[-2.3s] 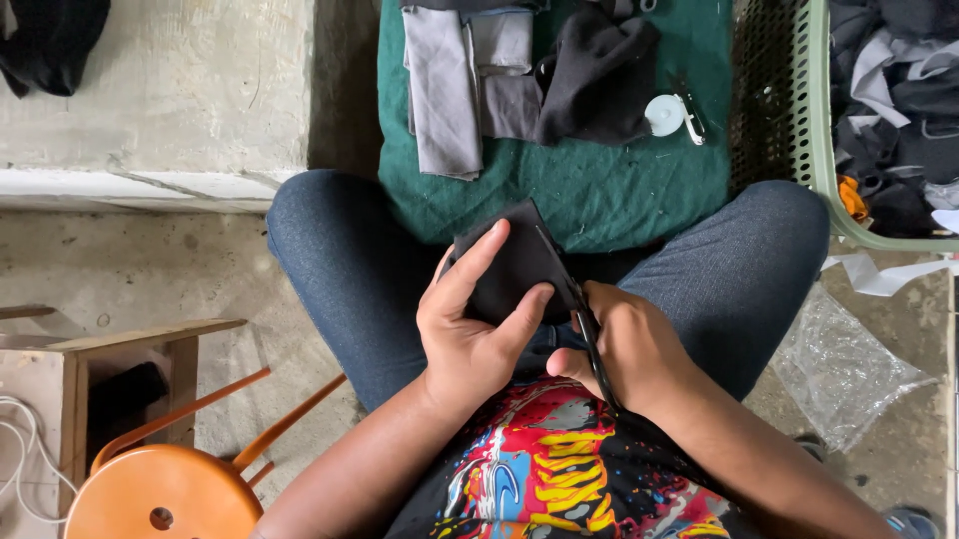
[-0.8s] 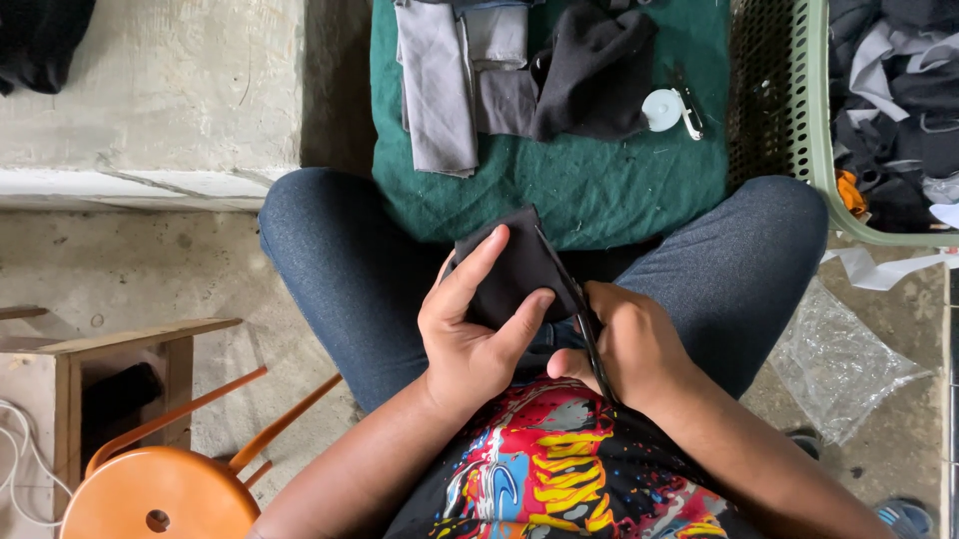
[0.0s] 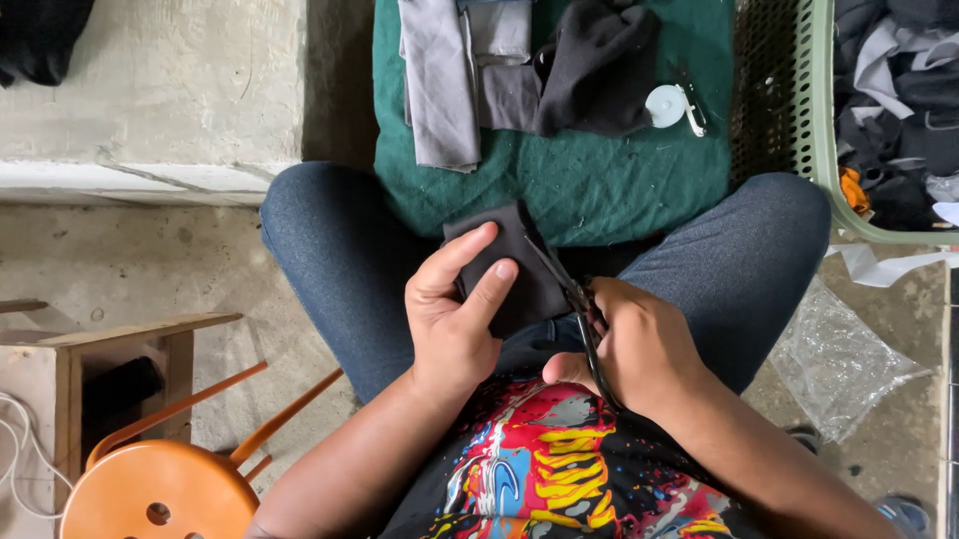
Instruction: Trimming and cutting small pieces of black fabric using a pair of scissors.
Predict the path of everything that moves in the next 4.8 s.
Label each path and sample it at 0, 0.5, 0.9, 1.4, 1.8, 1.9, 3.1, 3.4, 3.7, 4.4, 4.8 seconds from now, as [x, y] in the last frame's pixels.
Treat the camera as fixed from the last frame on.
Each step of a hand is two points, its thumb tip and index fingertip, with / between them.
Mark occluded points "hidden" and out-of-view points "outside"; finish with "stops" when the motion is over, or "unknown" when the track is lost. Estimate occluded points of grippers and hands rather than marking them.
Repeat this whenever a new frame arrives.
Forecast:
folded black fabric piece: [512, 266] [522, 276] [523, 275] [522, 271] [521, 271] [522, 271] [534, 278] [534, 279] [535, 279] [525, 299] [551, 319]
large black-handled scissors: [577, 299] [581, 299] [580, 296] [580, 292] [580, 292] [581, 292] [590, 299] [590, 299] [590, 295] [642, 264] [718, 249]
left hand: [498, 269]/[478, 226] [532, 285]/[512, 241] [529, 281]/[508, 234] [531, 280]/[510, 233] [531, 280]/[510, 233] [532, 280]/[508, 234] [540, 288]/[523, 245] [546, 289]/[530, 246] [542, 288]/[526, 243] [520, 300]/[528, 248] [545, 319]/[576, 274]
right hand: [535, 371]/[594, 322] [526, 355]/[589, 315] [530, 344]/[590, 318] [529, 340]/[591, 322] [533, 337]/[594, 322] [533, 330]/[594, 324] [528, 357]/[593, 317] [532, 346]/[602, 317] [538, 339]/[599, 320] [603, 292]/[586, 290] [602, 303]/[609, 255]

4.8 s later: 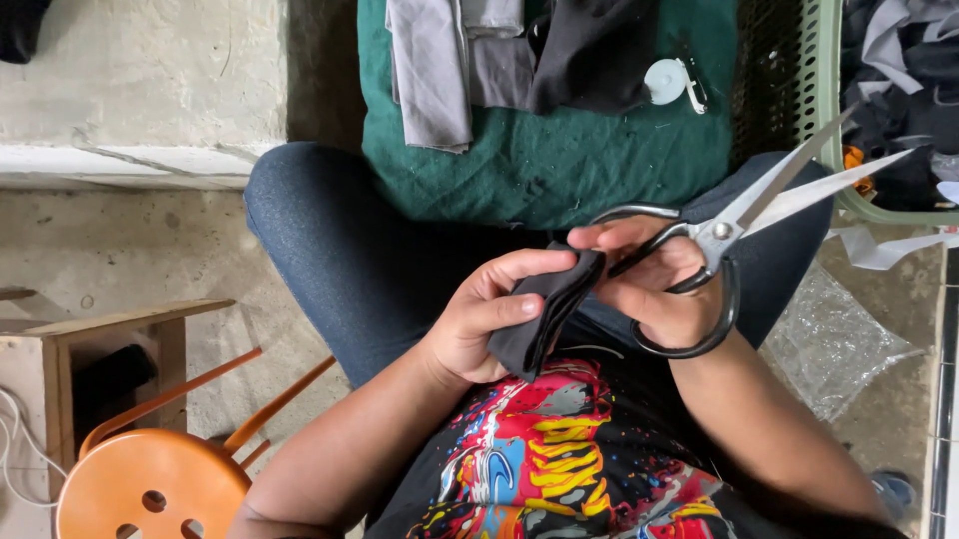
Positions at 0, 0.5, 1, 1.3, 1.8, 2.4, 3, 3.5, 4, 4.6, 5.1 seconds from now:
folded black fabric piece: [547, 307] [559, 273] [549, 290] [545, 286] [540, 291] [513, 287] [512, 292] stops
large black-handled scissors: [721, 234] [729, 218] [732, 244] [732, 249] [706, 253] [638, 285] stops
left hand: [541, 306]/[573, 260] [567, 348]/[566, 249] [558, 300]/[571, 280] [557, 294]/[568, 281] [564, 293]/[565, 280] [540, 298]/[540, 284] [540, 303]/[539, 293] [538, 306]/[537, 296] [536, 302]/[536, 294] stops
right hand: [599, 290]/[607, 240] [613, 255]/[644, 215] [607, 288]/[633, 238] [604, 286]/[632, 240] [588, 286]/[609, 241] [622, 389]/[675, 294] [604, 392]/[696, 300] [597, 379]/[694, 304] [594, 367]/[696, 307] [600, 347]/[698, 303] [599, 373]/[702, 302]

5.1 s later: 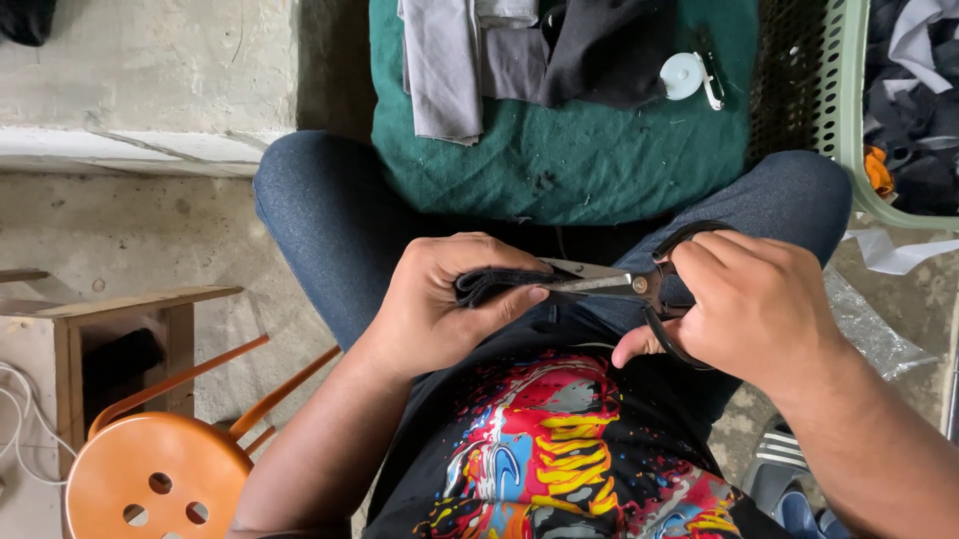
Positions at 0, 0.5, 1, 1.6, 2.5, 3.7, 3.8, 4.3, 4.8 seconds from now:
left hand: [545, 291]/[542, 282] [548, 295]/[545, 286] [545, 296]/[544, 285] [547, 300]/[550, 279] [546, 299]/[541, 286] [548, 310]/[557, 286] stops
right hand: [602, 368]/[711, 298] [589, 360]/[698, 300] [589, 344]/[698, 303] [593, 368]/[697, 298] [588, 342]/[693, 301] [612, 371]/[705, 295] [607, 370]/[703, 296] [605, 370]/[696, 302] [606, 356]/[698, 301]

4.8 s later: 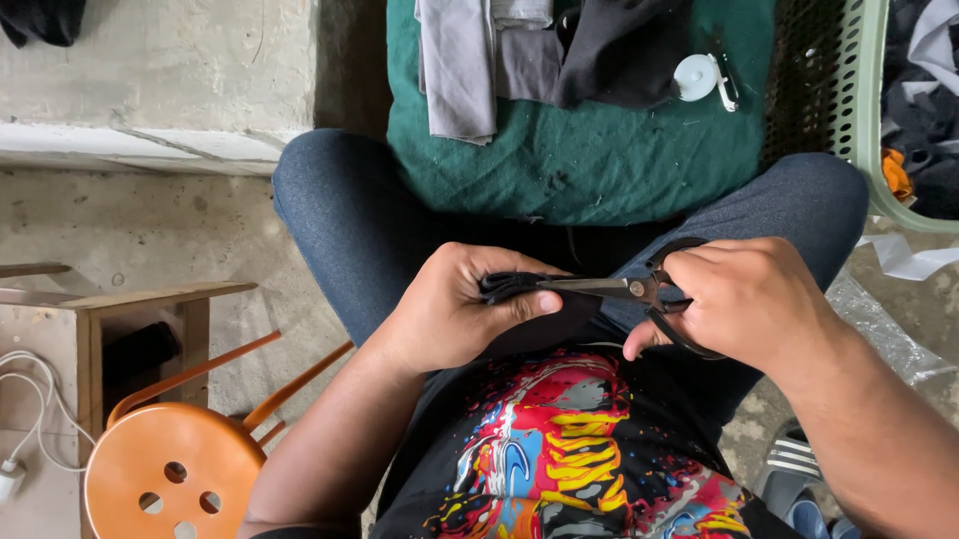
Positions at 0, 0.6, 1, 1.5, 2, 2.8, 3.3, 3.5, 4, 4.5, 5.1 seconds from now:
folded black fabric piece: [532, 287] [543, 286] [545, 285] [568, 279] [562, 277] [570, 250] [562, 241] [564, 235] [551, 216] [563, 219] [589, 231]
large black-handled scissors: [637, 289] [640, 282] [642, 276] [688, 194] [682, 200] [684, 220] [683, 215] [687, 212] [648, 260] [643, 266] [733, 186]
left hand: [559, 304]/[572, 283] [572, 301]/[587, 276] [574, 298]/[589, 272] [574, 234]/[595, 220] [533, 197]/[589, 213] [551, 245]/[564, 236] [521, 198]/[557, 199] [551, 231]/[562, 210] [539, 221]/[554, 213] [544, 236]/[554, 223] [552, 236]/[552, 193]
right hand: [617, 354]/[711, 300] [618, 359]/[715, 288] [620, 342]/[719, 288] [673, 211]/[623, 220] [602, 243]/[616, 222] [603, 274]/[615, 246] [599, 268]/[613, 240] [600, 261]/[618, 233] [565, 290]/[597, 240] [568, 284]/[586, 243] [623, 225]/[648, 180]

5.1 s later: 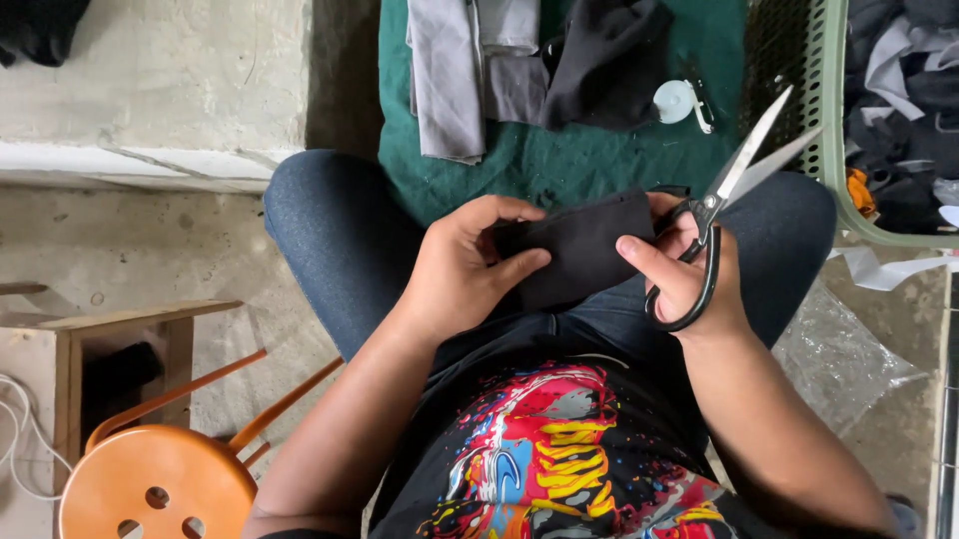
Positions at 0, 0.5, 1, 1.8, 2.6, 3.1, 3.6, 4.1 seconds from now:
folded black fabric piece: [575, 249] [565, 232] [573, 267] [588, 247] [581, 254] [565, 264] [563, 289] [561, 289]
large black-handled scissors: [709, 205] [699, 214] [714, 220] [778, 234] [766, 232] [704, 229] [669, 242] [664, 268]
left hand: [541, 253]/[540, 212] [554, 251]/[561, 243] [544, 252]/[538, 214] [533, 246]/[510, 244] [532, 236]/[540, 253] [519, 236]/[541, 245] [532, 261]/[547, 259] [531, 265]/[534, 264]
right hand: [607, 243]/[630, 200] [606, 251]/[630, 191] [607, 252]/[624, 213] [659, 232]/[675, 212] [645, 233]/[662, 216] [599, 258]/[620, 219] [582, 266]/[592, 232] [585, 285]/[595, 252]

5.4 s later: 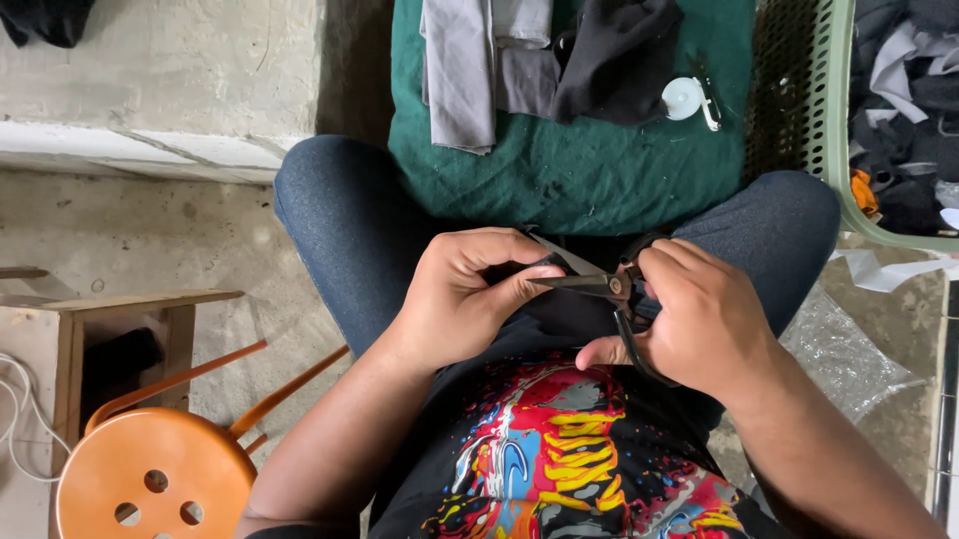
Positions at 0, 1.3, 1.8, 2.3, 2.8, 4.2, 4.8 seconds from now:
folded black fabric piece: [554, 296] [550, 299] [543, 317] [535, 325] [539, 325] [543, 299] [540, 302]
left hand: [558, 270]/[562, 272] [558, 268]/[563, 273] [550, 280]/[554, 285] [556, 308]/[532, 319] [553, 308]/[531, 320] [541, 274]/[550, 264] [541, 273]/[542, 265]
right hand: [573, 356]/[641, 293] [561, 343]/[641, 306] [594, 379]/[656, 312] [632, 390]/[690, 302] [629, 386]/[691, 299] [570, 367]/[644, 307] [562, 363]/[637, 317]

